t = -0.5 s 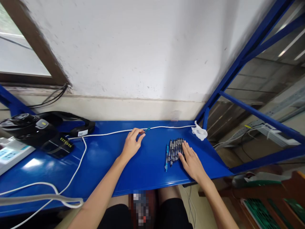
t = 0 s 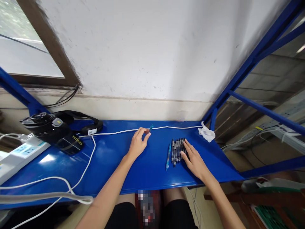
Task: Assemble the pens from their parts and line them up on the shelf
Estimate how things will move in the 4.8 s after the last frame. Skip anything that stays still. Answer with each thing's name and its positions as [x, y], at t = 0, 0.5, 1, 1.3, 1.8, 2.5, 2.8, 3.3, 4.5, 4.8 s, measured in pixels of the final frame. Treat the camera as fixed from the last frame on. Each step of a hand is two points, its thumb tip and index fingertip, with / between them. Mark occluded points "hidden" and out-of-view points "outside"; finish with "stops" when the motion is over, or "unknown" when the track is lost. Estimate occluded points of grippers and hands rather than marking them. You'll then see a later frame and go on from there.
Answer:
light blue pen barrel: [149, 128] [154, 127] [145, 127] [146, 128] [144, 130] [145, 129] [144, 129] [142, 131] [133, 126] [129, 125]
left hand: [149, 134]/[150, 134] [153, 136]/[153, 134] [143, 127]/[143, 121] [144, 126]/[144, 125] [140, 126]/[139, 128] [144, 128]/[143, 125] [143, 127]/[141, 129] [143, 127]/[140, 128] [131, 122]/[130, 124] [125, 121]/[126, 122]
right hand: [181, 154]/[183, 141] [160, 136]/[161, 126] [147, 130]/[146, 131] [147, 131]/[147, 133] [145, 133]/[145, 134] [147, 132]/[146, 132] [146, 132]/[145, 132] [145, 133]/[144, 134] [147, 133]/[146, 133] [147, 133]/[146, 133]

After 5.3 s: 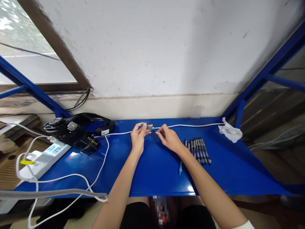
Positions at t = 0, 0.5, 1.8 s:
left hand: [147, 124]/[146, 125] [153, 127]/[153, 126] [156, 129]/[154, 126]

